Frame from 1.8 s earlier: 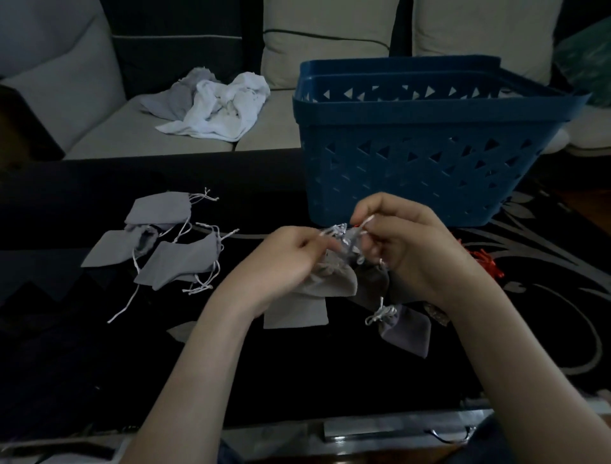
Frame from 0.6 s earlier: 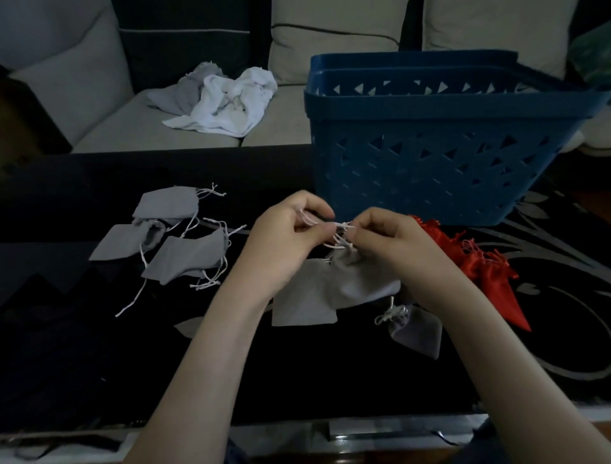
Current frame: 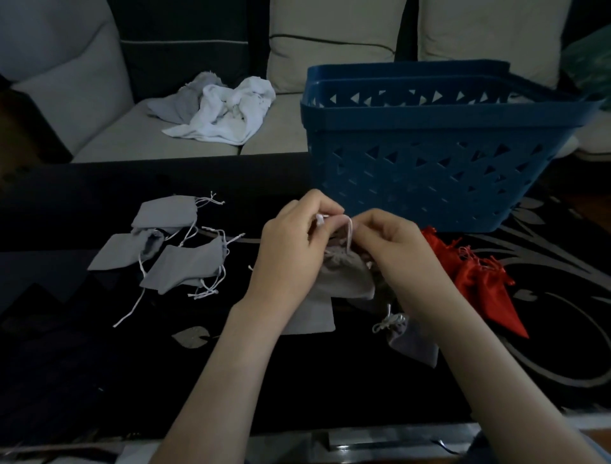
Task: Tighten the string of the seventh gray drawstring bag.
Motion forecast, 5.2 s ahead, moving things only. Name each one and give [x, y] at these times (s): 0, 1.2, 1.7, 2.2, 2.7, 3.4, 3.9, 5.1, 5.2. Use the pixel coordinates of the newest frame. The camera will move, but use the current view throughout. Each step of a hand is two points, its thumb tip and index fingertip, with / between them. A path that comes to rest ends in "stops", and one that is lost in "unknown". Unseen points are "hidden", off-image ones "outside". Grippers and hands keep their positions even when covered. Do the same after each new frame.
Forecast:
gray drawstring bag: [345, 276] [346, 269] [336, 272] [358, 281] [340, 273] [357, 283] [369, 273] [348, 290] [347, 290]
left hand: [339, 213]/[336, 212] [326, 198]/[341, 209] [340, 216]/[343, 220] [359, 228]/[370, 223] [337, 202]/[352, 211] [348, 222]/[358, 241] [351, 212]/[355, 227] [356, 229]/[366, 246] [358, 231]/[369, 243]
right hand: [344, 223]/[340, 235] [339, 241]/[337, 243] [340, 222]/[341, 223] [352, 216]/[355, 211] [344, 226]/[343, 214] [373, 226]/[380, 249] [362, 236]/[352, 233] [360, 225]/[359, 226] [348, 235]/[346, 235]

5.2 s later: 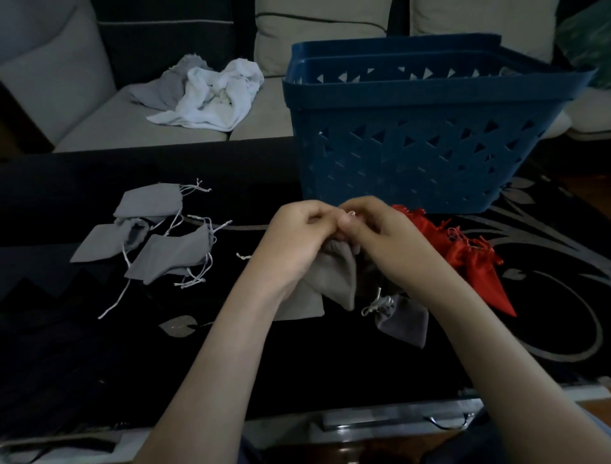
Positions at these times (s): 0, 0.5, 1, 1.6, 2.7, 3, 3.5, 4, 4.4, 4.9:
gray drawstring bag: [334, 274] [326, 266] [332, 258] [374, 292] [320, 286] [335, 282] [350, 266] [361, 266] [350, 268] [337, 268]
left hand: [344, 214]/[354, 225] [342, 200]/[355, 206] [346, 190]/[356, 195] [368, 216]/[380, 215] [324, 221]/[322, 218] [316, 250]/[321, 239] [357, 208]/[350, 215] [356, 214]/[354, 214] [351, 204]/[349, 213] [346, 212]/[347, 213]
right hand: [334, 218]/[332, 218] [334, 216]/[346, 228] [345, 206]/[351, 219] [365, 226]/[353, 241] [319, 234]/[324, 237] [335, 224]/[334, 231] [355, 221]/[344, 219] [358, 215]/[353, 221] [351, 213]/[344, 223] [345, 227]/[342, 232]

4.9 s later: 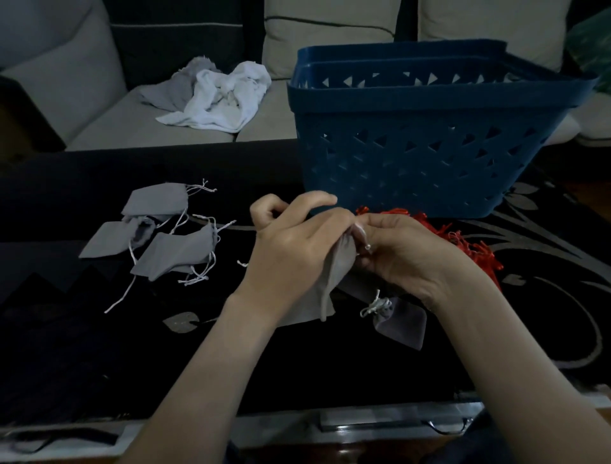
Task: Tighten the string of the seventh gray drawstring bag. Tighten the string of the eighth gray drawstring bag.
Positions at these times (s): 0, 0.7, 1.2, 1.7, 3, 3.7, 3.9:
gray drawstring bag: [336, 269] [331, 264] [343, 266] [357, 259] [393, 261] stops
gray drawstring bag: [305, 308] [305, 308] [305, 308] [305, 308] [282, 291] [261, 288] [234, 280]
left hand: [345, 214]/[347, 215] [341, 210]/[337, 209] [327, 205]/[323, 220] [352, 214]/[354, 234] [286, 242]/[280, 246] [227, 234]/[231, 267] [214, 219]/[208, 244]
right hand: [344, 229]/[341, 233] [340, 227]/[333, 229] [344, 222]/[343, 230] [370, 211]/[372, 218] [291, 249]/[285, 234] [304, 239]/[290, 242] [300, 244]/[291, 256]

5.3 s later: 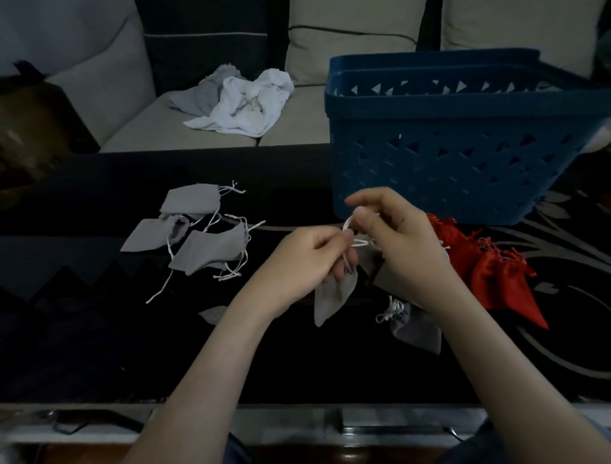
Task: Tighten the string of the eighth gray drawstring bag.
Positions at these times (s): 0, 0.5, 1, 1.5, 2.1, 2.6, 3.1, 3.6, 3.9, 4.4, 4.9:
gray drawstring bag: [334, 291] [336, 304] [383, 284] [368, 289] [383, 267] [421, 272] [354, 284] [355, 273] [359, 275] [378, 279] [353, 279]
left hand: [352, 227]/[358, 262] [323, 214]/[342, 231] [343, 224]/[353, 221] [369, 212]/[376, 210] [367, 206]/[372, 213] [320, 203]/[324, 215] [359, 211]/[358, 189] [355, 212]/[360, 217] [358, 210]/[369, 216] [375, 219]/[384, 224] [354, 210]/[369, 223]
right hand: [351, 210]/[345, 199] [327, 255]/[325, 216] [366, 230]/[358, 213] [371, 221]/[356, 223] [395, 198]/[388, 207] [409, 193]/[404, 193] [352, 229]/[351, 237] [362, 217]/[364, 223] [359, 219]/[355, 205] [369, 202]/[368, 195] [364, 237]/[366, 251]

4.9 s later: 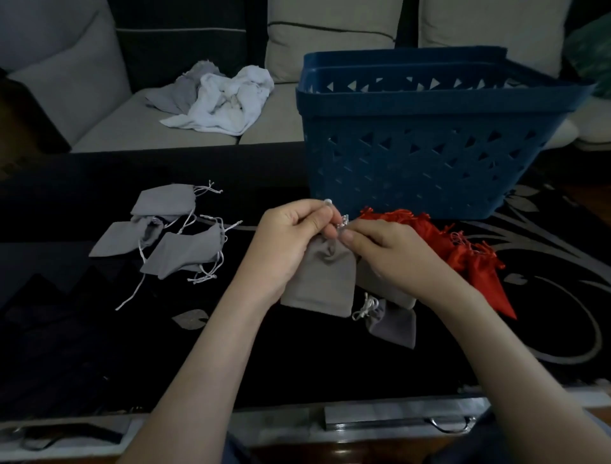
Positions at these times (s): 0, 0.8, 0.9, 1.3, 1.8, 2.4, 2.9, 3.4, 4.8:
gray drawstring bag: [324, 277] [346, 277] [348, 278] [346, 283] [340, 280] [343, 274] [344, 283] [338, 272] [347, 283]
left hand: [328, 208]/[343, 220] [343, 224]/[346, 234] [339, 225]/[350, 236] [354, 236]/[359, 237] [340, 222]/[343, 240] [342, 218]/[347, 235] [342, 225]/[351, 237] [351, 219]/[359, 221] [344, 237]/[353, 237]
right hand: [339, 235]/[342, 249] [359, 232]/[348, 232] [352, 238]/[342, 233] [354, 236]/[345, 223] [348, 229]/[346, 226] [353, 227]/[351, 225] [354, 222]/[350, 217] [347, 231]/[346, 238] [349, 249]/[339, 253]

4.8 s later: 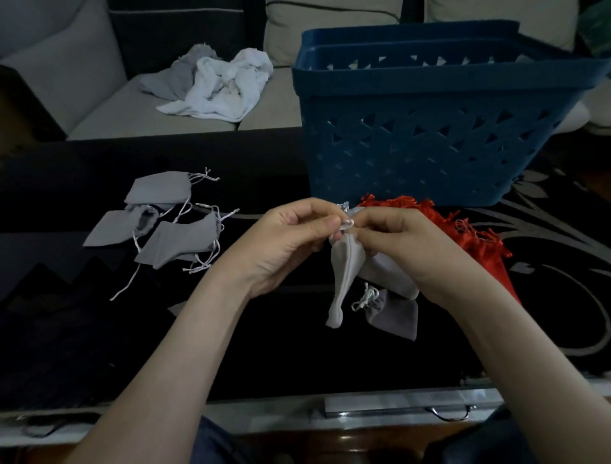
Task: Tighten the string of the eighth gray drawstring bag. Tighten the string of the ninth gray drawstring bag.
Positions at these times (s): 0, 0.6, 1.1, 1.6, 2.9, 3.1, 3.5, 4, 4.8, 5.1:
gray drawstring bag: [345, 273] [343, 281] [341, 277] [352, 270] [345, 262] [324, 270] [312, 278] stops
gray drawstring bag: [178, 241] [178, 241] [178, 241] [178, 241] [178, 241] [178, 241] [178, 241] [185, 224] [302, 238] [365, 238]
left hand: [341, 225]/[350, 224] [340, 238]/[340, 236] [339, 231]/[341, 222] [360, 204]/[357, 210] [348, 232]/[318, 211] [311, 236]/[290, 230] [240, 245]/[219, 220] [167, 227]/[157, 230] [277, 214]/[293, 207] [346, 234]/[370, 193]
right hand: [347, 237]/[337, 241] [341, 235]/[337, 245] [349, 230]/[341, 235] [355, 210]/[342, 219] [351, 213]/[354, 205] [335, 245]/[337, 204] [240, 259]/[245, 225] [212, 280]/[219, 252] [303, 194]/[293, 205] [372, 195]/[370, 188]

